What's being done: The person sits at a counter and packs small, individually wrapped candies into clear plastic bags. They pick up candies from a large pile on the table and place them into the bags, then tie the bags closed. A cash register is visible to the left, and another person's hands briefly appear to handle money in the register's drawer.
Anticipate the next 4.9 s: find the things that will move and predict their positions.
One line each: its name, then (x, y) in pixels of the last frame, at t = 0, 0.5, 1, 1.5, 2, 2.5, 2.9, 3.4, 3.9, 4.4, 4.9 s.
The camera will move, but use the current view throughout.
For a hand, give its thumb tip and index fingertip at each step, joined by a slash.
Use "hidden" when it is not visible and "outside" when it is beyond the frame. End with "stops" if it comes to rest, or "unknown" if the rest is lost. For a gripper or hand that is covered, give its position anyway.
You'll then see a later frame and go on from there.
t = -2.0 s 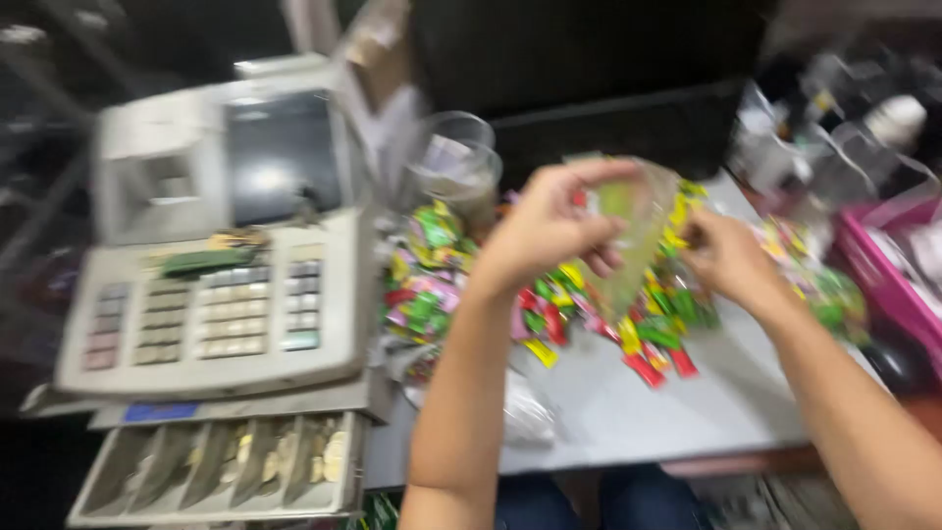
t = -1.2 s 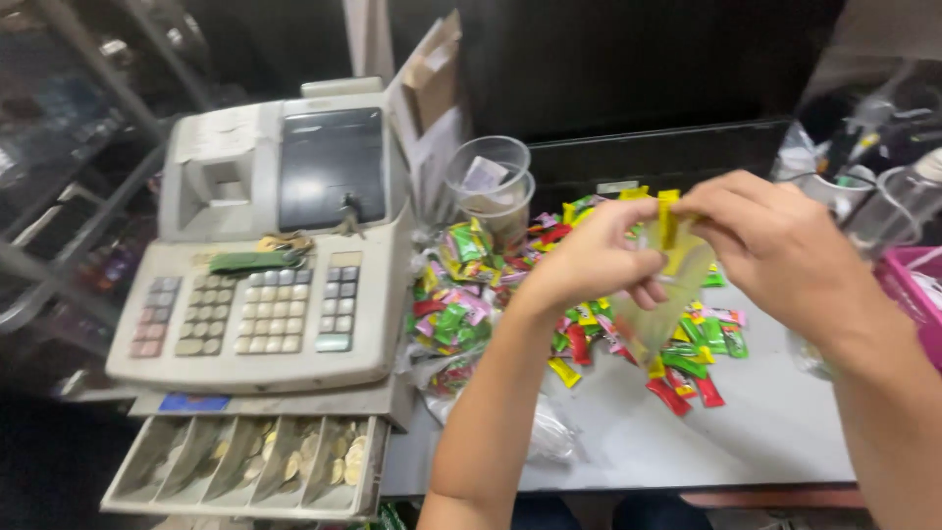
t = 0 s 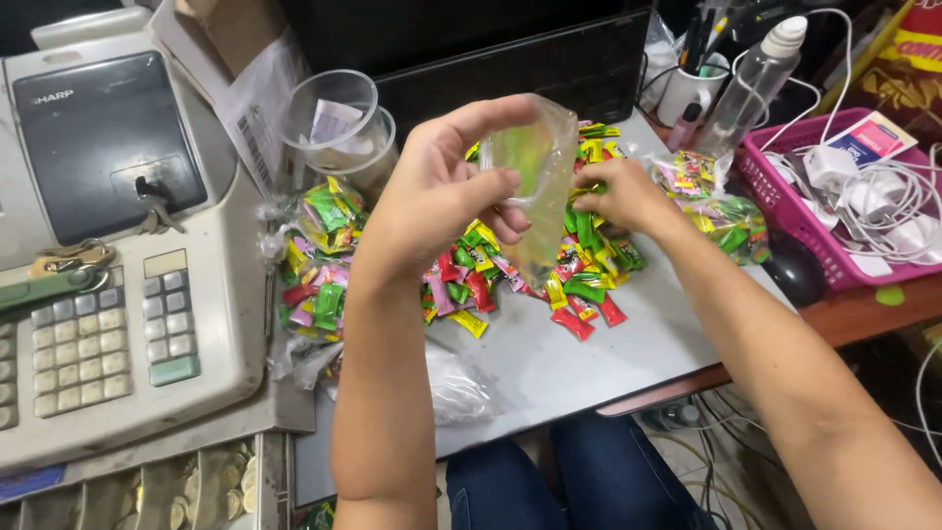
clear plastic bag: (536, 184) (537, 203) (532, 203) (533, 204) (526, 188) (528, 191) (528, 202) (552, 123) (539, 180) (545, 222) (551, 238)
bunch of yellow and green candies: (587, 191) (552, 101) (530, 141) hidden hidden hidden hidden hidden hidden hidden hidden
left hand: (517, 179)/(534, 111) (543, 190)/(557, 146) (529, 181)/(538, 121) (532, 183)/(544, 130) (523, 182)/(528, 119) (523, 178)/(526, 116) (528, 173)/(534, 116) (500, 115)/(455, 114) (500, 126)/(483, 89) (509, 174)/(506, 198) (514, 187)/(568, 178)
right hand: (574, 207)/(573, 188) (547, 116)/(529, 81) (557, 135)/(522, 123) (499, 81)/(477, 72) (576, 172)/(586, 138) (590, 165)/(583, 158) (571, 158)/(534, 175) (542, 105)/(522, 92) (539, 202)/(521, 148) (580, 133)/(569, 123) (620, 201)/(607, 189)

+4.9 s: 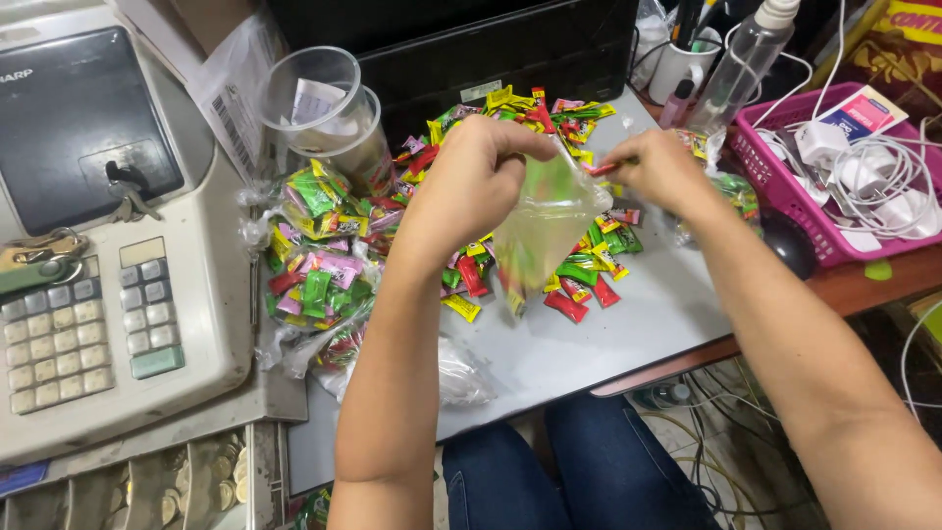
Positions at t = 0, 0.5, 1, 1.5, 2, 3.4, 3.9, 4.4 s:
bunch of red and yellow candies: (601, 169) (570, 121) hidden hidden hidden hidden hidden hidden
yellow wrapped candy: hidden hidden hidden (612, 190) (555, 146) hidden hidden hidden
green wrapped candy: hidden (628, 237) (628, 237) (628, 237) (628, 237) (575, 148) hidden hidden
left hand: (505, 165)/(561, 155) (545, 185)/(549, 125) (544, 185)/(544, 121) (548, 189)/(545, 121) (554, 193)/(567, 146) (545, 189)/(568, 147) (542, 196)/(549, 145) (543, 196)/(551, 146)
right hand: (613, 182)/(600, 169) (572, 142)/(543, 121) (609, 199)/(588, 152) (606, 204)/(608, 193) (570, 144)/(533, 126) (589, 159)/(552, 147) (592, 224)/(589, 205) (626, 217)/(619, 212)

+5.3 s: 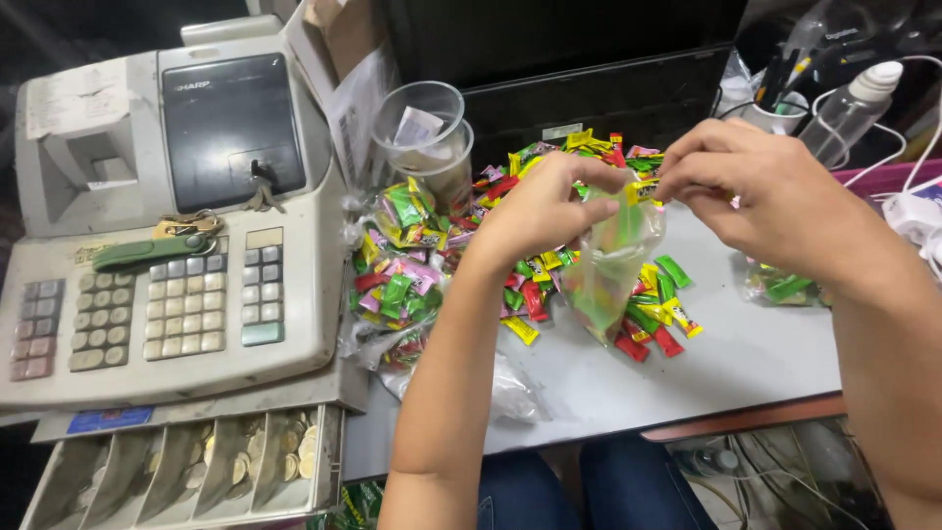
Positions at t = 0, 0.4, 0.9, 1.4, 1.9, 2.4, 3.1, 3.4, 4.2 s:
clear plastic bag: (611, 265) (613, 263) (614, 266) (610, 258) (597, 259) (633, 163) (592, 202) (595, 204) (638, 66)
left hand: (618, 206)/(633, 185) (583, 206)/(635, 191) (577, 208)/(619, 210) (587, 197)/(624, 181) (597, 191)/(641, 165) (592, 145)/(551, 130) (587, 162)/(588, 135) (586, 187)/(587, 148) (578, 132)/(562, 129)
right hand: (691, 188)/(662, 198) (671, 199)/(645, 205) (630, 217)/(599, 200) (667, 307)/(642, 278) (634, 254)/(629, 258) (629, 170)/(618, 122) (634, 175)/(638, 151) (604, 133)/(604, 124) outside

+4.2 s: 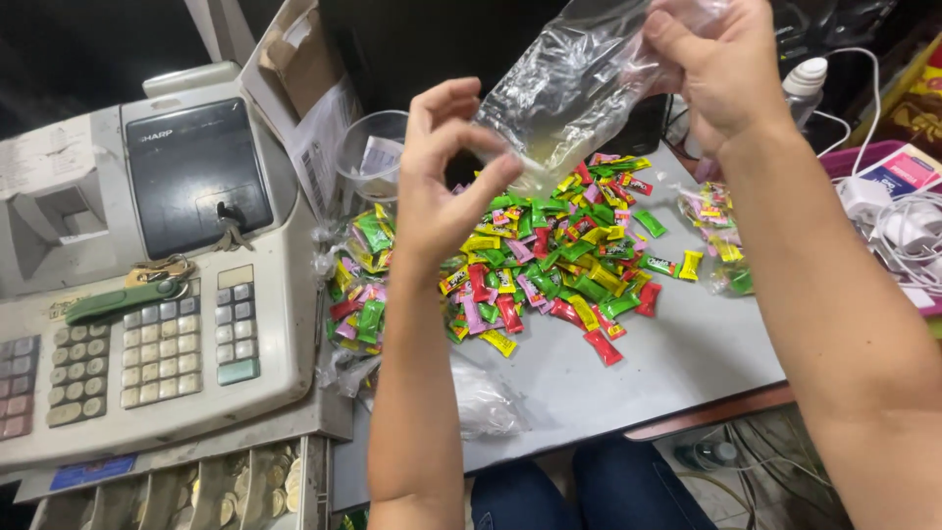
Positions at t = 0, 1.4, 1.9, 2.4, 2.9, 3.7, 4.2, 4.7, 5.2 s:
clear plastic bag: (581, 85) (576, 239) (576, 222) (575, 219) (570, 221) (610, 252) (610, 264) (610, 269) (592, 252)
handful of yellow and green candies: hidden (596, 130) (572, 135) (577, 115) (575, 168) hidden hidden hidden hidden
pair of green and yellow candies: (674, 266) (674, 266) (674, 266) (674, 266) (674, 266) hidden hidden (653, 165) hidden
left hand: (521, 156)/(508, 153) (575, 223)/(584, 193) (564, 204)/(574, 173) (572, 198)/(567, 148) (561, 200)/(564, 147) (611, 244)/(633, 161) (582, 225)/(615, 189) (595, 228)/(617, 184) (580, 221)/(599, 169)
right hand: (641, 18)/(648, 13) (584, 133)/(574, 141) (561, 135)/(555, 151) (568, 131)/(563, 140) (589, 178)/(564, 175) (672, 259)/(657, 254) (689, 250)/(674, 235) (653, 171)/(676, 137) (629, 176)/(627, 138)

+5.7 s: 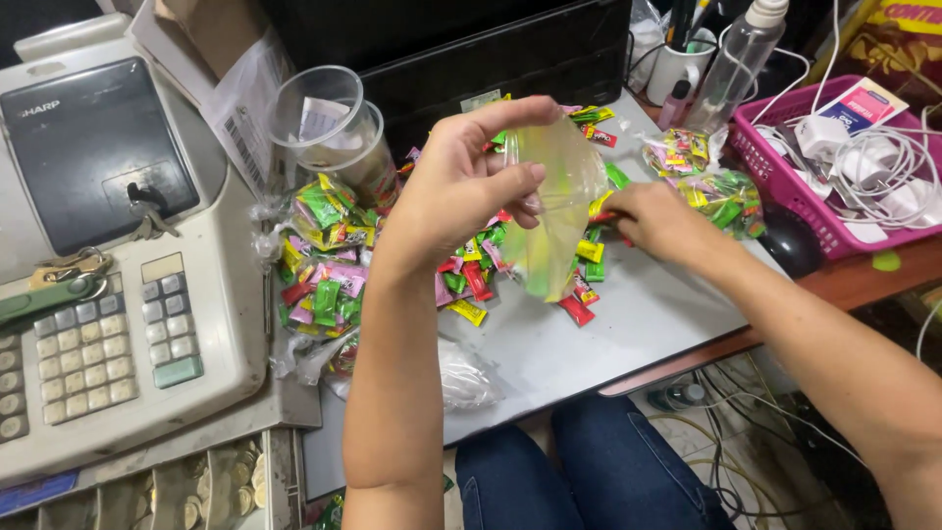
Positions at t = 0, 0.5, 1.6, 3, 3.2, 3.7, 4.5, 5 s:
red wrapped candy: (603, 216) (585, 123) hidden hidden hidden hidden hidden hidden
red wrapped candy: (606, 251) (606, 251) (629, 234) (643, 230) (643, 230) (643, 230) hidden hidden
pair of pink and yellow candies: hidden hidden hidden (606, 101) (544, 135) hidden hidden hidden
pair of green and yellow candies: hidden hidden hidden hidden hidden hidden (613, 218) (619, 195)
left hand: (540, 174)/(557, 111) (550, 179)/(562, 118) (529, 174)/(541, 111) (537, 175)/(546, 112) (539, 174)/(548, 106) (529, 172)/(533, 100) (528, 183)/(538, 114) (523, 175)/(533, 109)
right hand: (619, 222)/(605, 220) (595, 139)/(572, 122) (639, 249)/(631, 233) (609, 113)/(603, 82) (543, 139)/(528, 130) (657, 166)/(605, 146) (581, 121)/(557, 86) (618, 217)/(601, 202)

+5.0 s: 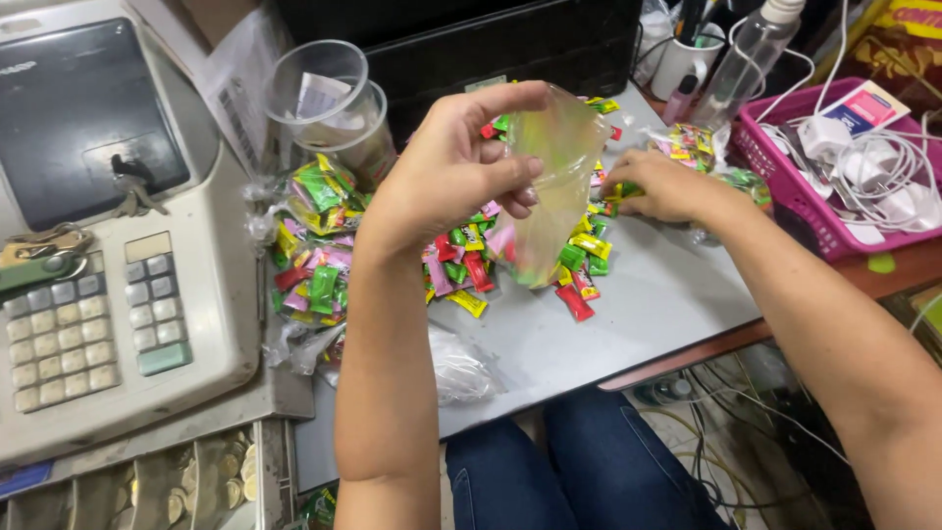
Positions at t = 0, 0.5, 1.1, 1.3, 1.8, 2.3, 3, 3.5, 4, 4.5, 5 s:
clear plastic bag: (553, 188) (558, 197) (543, 204) (537, 192) (540, 191) (550, 203) (541, 200) (531, 196) (535, 190) (542, 213) (526, 199)
pair of green and yellow candies: (621, 191) (650, 92) (573, 125) hidden hidden hidden hidden hidden hidden hidden hidden
bunch of yellow and green candies: hidden hidden hidden hidden (596, 216) (580, 97) (573, 101) hidden hidden hidden hidden
yellow wrapped candy: hidden hidden hidden hidden hidden hidden hidden hidden (590, 208) (527, 125) hidden
left hand: (537, 166)/(550, 96) (552, 176)/(560, 107) (552, 170)/(557, 122) (537, 166)/(537, 96) (538, 166)/(535, 94) (552, 174)/(550, 101) (543, 165)/(549, 105) (540, 166)/(532, 89) (539, 168)/(533, 91) (555, 173)/(565, 107) (530, 160)/(523, 90)
right hand: (619, 214)/(602, 197) (618, 103)/(611, 95) (548, 166)/(524, 116) (590, 102)/(583, 73) (602, 226)/(591, 200) (583, 107)/(578, 78) (598, 103)/(565, 99) (600, 252)/(568, 222) (629, 232)/(616, 225) (566, 119)/(557, 130) (603, 259)/(596, 230)

